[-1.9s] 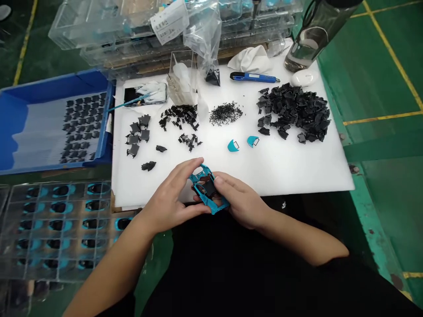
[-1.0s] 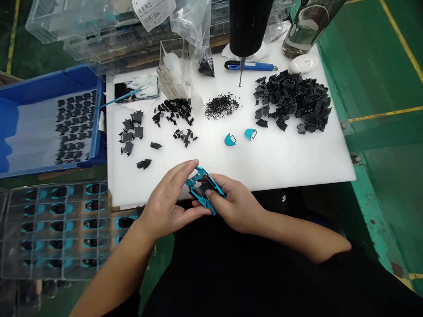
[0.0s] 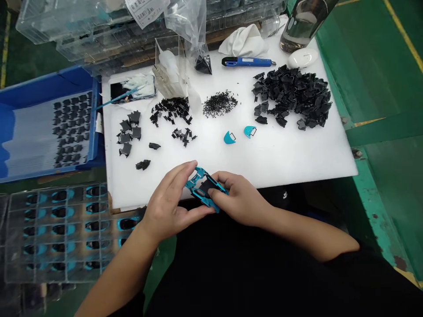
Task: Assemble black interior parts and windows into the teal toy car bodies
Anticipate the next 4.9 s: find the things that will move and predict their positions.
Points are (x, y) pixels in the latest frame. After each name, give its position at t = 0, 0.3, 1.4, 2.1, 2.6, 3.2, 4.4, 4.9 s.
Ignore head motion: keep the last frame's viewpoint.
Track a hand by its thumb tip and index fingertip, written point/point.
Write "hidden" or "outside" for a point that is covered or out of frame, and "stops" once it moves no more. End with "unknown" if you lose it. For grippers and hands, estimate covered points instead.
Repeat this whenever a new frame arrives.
teal toy car body: (206, 188) (206, 190) (207, 187) (218, 180) (240, 165) (231, 167) (217, 171) (219, 174)
small curved black plastic part: (154, 145) (154, 145) (154, 145) (154, 145) (154, 145) (181, 157) (211, 149) (213, 153)
left hand: (213, 206)/(200, 162) (212, 210)/(200, 166) (214, 204)/(199, 163) (227, 203)/(214, 150) (156, 163)/(154, 158) (179, 158)/(182, 155) (206, 151)/(206, 153) (207, 151)/(206, 150)
right hand: (210, 192)/(209, 194) (210, 194)/(215, 197) (207, 184)/(212, 195) (216, 181)/(210, 175) (248, 147)/(230, 161) (237, 149)/(223, 160) (219, 153)/(206, 146) (220, 154)/(207, 150)

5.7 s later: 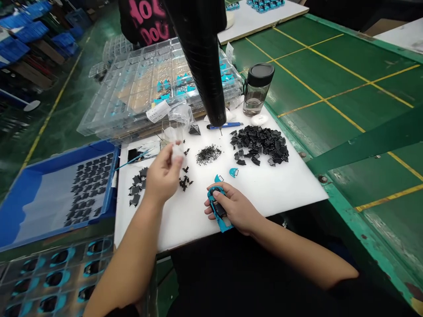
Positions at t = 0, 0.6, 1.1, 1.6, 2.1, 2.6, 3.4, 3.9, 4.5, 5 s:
white glue bottle: (176, 151) (171, 181) (183, 191) (186, 191) (170, 193) (180, 193) (180, 193) (162, 163) (148, 140) (120, 162)
left hand: (183, 156)/(181, 145) (173, 181)/(170, 173) (192, 197)/(189, 183) (197, 196)/(192, 185) (177, 196)/(179, 183) (190, 197)/(187, 186) (187, 198)/(185, 183) unknown

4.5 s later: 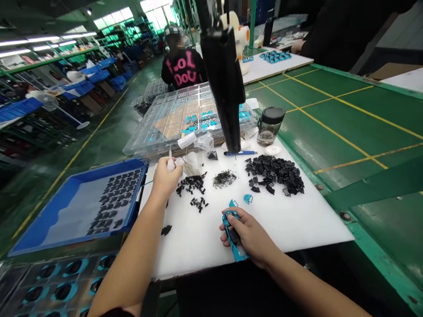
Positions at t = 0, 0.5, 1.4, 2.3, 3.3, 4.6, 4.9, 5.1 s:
teal toy car body: (233, 236) (233, 237) (232, 235) (232, 235) (235, 237) (255, 236) (260, 236) (245, 235)
white glue bottle: (171, 163) (149, 182) (180, 203) (187, 203) hidden (191, 161) stops
thin metal pick: hidden (175, 176) (215, 209) (215, 209) hidden hidden hidden hidden
left hand: (180, 166)/(176, 163) (167, 172)/(168, 173) (202, 196)/(202, 198) (207, 198)/(207, 201) unknown
right hand: (226, 213)/(223, 215) (224, 213)/(223, 215) (224, 216)/(222, 216) (224, 214)/(222, 215) (226, 213)/(223, 215) (245, 213)/(240, 210) (249, 211)/(243, 209) (233, 219)/(237, 213)

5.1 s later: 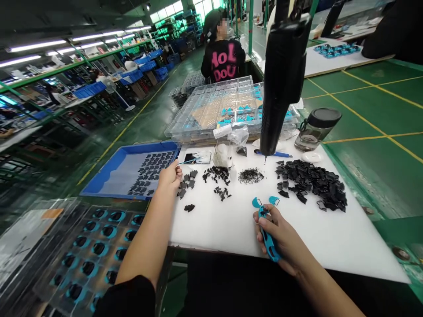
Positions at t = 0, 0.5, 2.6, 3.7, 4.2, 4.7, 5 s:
teal toy car body: (268, 234) (273, 228) (248, 228) (248, 229) (250, 228) (281, 231) (294, 234)
thin teal brush: (188, 161) (173, 159) hidden (210, 203) (177, 155) (187, 161) (187, 161)
left hand: (179, 158)/(180, 160) (173, 149)/(175, 152) unknown
right hand: (259, 215)/(262, 211) (268, 205)/(258, 205) (253, 204)/(234, 207) (252, 205)/(235, 209) (253, 204)/(237, 207) (291, 208)/(266, 204) (307, 211)/(280, 206)

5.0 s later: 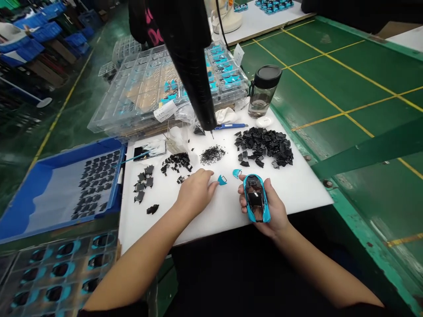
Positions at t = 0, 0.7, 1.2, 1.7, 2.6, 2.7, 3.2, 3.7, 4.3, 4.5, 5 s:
teal toy car body: (256, 199) (231, 204) (228, 204) (228, 205) (228, 205) (227, 205) (228, 207) (225, 199) (225, 203) (224, 204) (221, 206)
teal toy car hood: (222, 180) (213, 180) (217, 186) (219, 187) (219, 187) (218, 187) (219, 189) (218, 184) (218, 185) (217, 186) (213, 189)
tiny black plastic part: hidden hidden hidden hidden hidden hidden hidden hidden (187, 189) (190, 195) (214, 195)
left hand: (216, 182)/(215, 177) (212, 181)/(214, 176) (217, 188)/(215, 187) (218, 189)/(215, 187) (219, 186)/(216, 183) (218, 183)/(218, 184) (220, 186)/(218, 190) (155, 187)/(156, 187) (185, 192)/(186, 194) (189, 202)/(191, 200) (207, 206)/(216, 201)
right hand: (264, 175)/(241, 177) (228, 179)/(212, 191) (224, 179)/(212, 196) (224, 179)/(211, 193) (225, 179)/(211, 202) (226, 179)/(212, 203) (226, 180)/(213, 202) (225, 176)/(209, 183) (225, 178)/(207, 185) (224, 179)/(207, 186) (219, 183)/(203, 198)

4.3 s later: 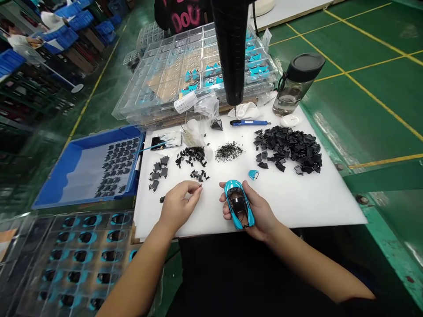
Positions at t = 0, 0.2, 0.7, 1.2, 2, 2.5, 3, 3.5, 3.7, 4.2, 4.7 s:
teal toy car body: (239, 204) (237, 205) (234, 207) (233, 208) (227, 208) (230, 207) (246, 206) (238, 199) stops
teal toy car hood: (233, 185) (232, 186) (227, 189) (227, 189) (216, 196) (221, 194) hidden hidden hidden hidden hidden
tiny black plastic part: (200, 185) (203, 191) (229, 196) (230, 197) hidden hidden hidden hidden hidden hidden hidden
black electric screwdriver: (231, 46) (231, 46) (231, 46) (231, 46) (231, 46) (231, 46) outside (145, 87) (158, 101) (177, 110) (190, 110)
left hand: (198, 187)/(198, 189) (202, 198)/(204, 197) (220, 206)/(231, 203) (219, 202)/(231, 199) (216, 213)/(217, 177) (222, 210)/(221, 177) outside unknown
right hand: (241, 179)/(221, 183) (240, 180)/(221, 185) (234, 183)/(216, 196) (232, 184)/(218, 201) (223, 226)/(224, 198) (224, 222)/(222, 200) (252, 193)/(241, 195) (243, 189)/(234, 190) stops

